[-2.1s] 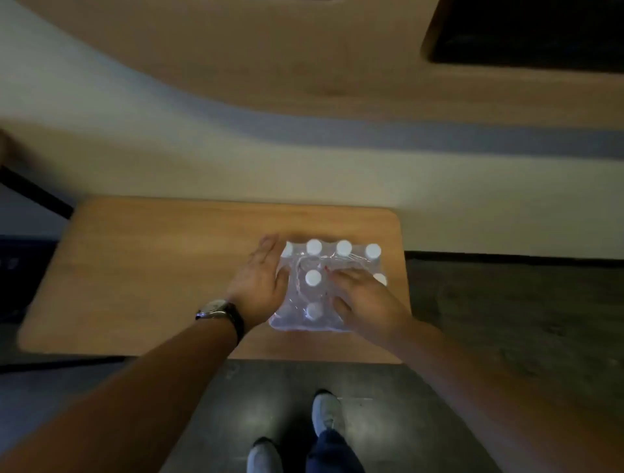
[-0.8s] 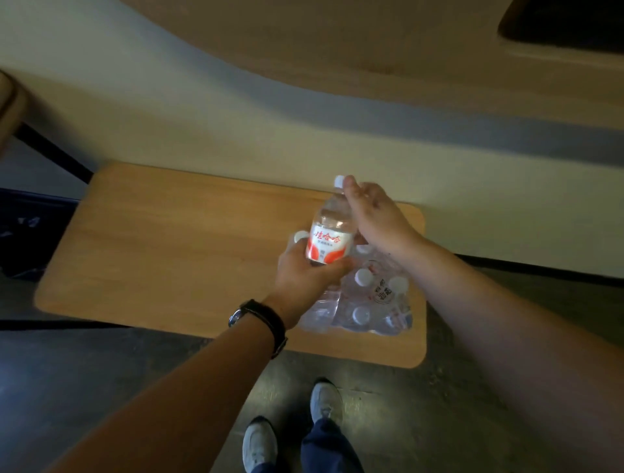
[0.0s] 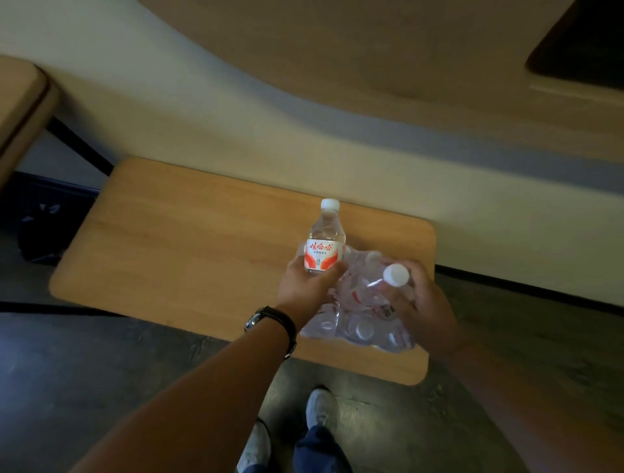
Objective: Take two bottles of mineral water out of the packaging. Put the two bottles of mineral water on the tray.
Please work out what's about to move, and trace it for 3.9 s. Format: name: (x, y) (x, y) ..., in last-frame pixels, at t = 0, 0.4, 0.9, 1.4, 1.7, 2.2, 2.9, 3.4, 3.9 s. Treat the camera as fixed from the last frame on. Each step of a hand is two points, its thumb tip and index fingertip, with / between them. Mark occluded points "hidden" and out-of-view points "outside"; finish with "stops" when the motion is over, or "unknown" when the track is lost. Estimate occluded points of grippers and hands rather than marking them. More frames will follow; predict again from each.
red-label water bottle: (321, 266) (264, 280) outside hidden hidden hidden outside outside outside
red-label water bottle: (383, 295) (341, 259) outside hidden hidden outside outside outside outside
left hand: (344, 266)/(334, 265) (287, 270)/(275, 268) outside unknown
right hand: (379, 281)/(381, 262) (350, 160)/(341, 180) outside unknown

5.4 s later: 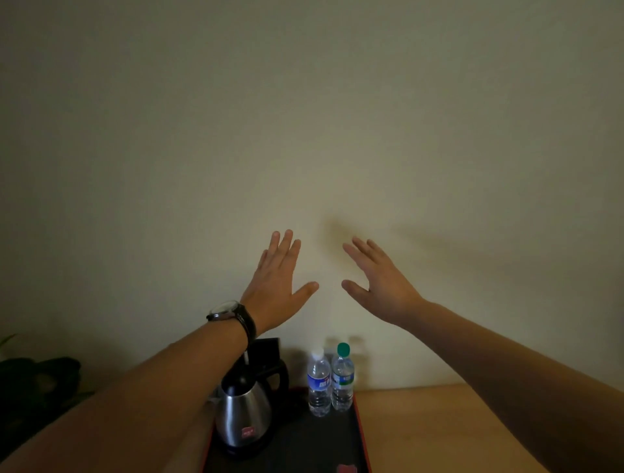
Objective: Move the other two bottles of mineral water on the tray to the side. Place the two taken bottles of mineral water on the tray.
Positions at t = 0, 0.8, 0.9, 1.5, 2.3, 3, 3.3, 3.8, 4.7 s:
red-label water bottle: hidden outside outside outside outside outside outside outside (321, 410)
red-label water bottle: hidden outside outside outside outside outside outside outside (348, 411)
blue-label water bottle with white cap: (319, 383) (322, 382) (321, 382) (348, 389) (554, 460) (564, 472) stops
green-capped water bottle: (342, 378) (341, 382) (341, 383) (372, 399) outside outside outside outside hidden
left hand: (316, 279)/(295, 236) (322, 358)/(323, 343) (321, 358)/(323, 345) (354, 354)/(359, 341) (558, 433)/(566, 419) (529, 431)/(524, 404) (415, 411)/(412, 388) outside/(327, 463) (331, 392)/(332, 386)
right hand: (344, 280)/(347, 241) (341, 364)/(336, 344) (341, 361)/(335, 349) (377, 359)/(374, 346) (596, 453)/(590, 434) (538, 432)/(536, 410) (423, 422)/(422, 398) outside (342, 394)/(344, 381)

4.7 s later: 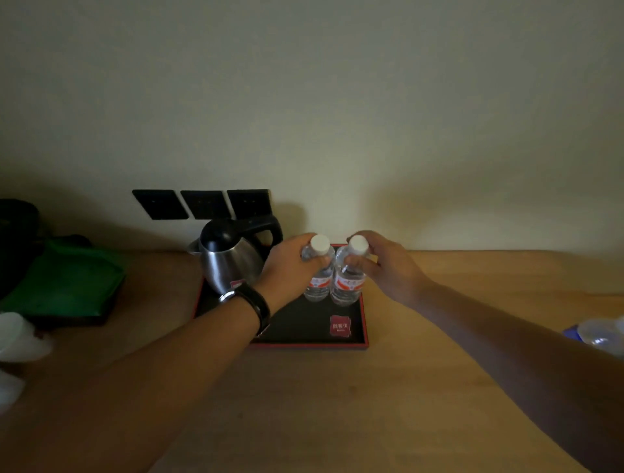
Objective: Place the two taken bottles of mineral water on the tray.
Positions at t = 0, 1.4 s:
red-label water bottle: (318, 270) (318, 240)
red-label water bottle: (349, 273) (344, 240)
left hand: (331, 257)/(332, 251) (327, 214)/(317, 187)
right hand: (344, 259)/(349, 245) (345, 212)/(361, 189)

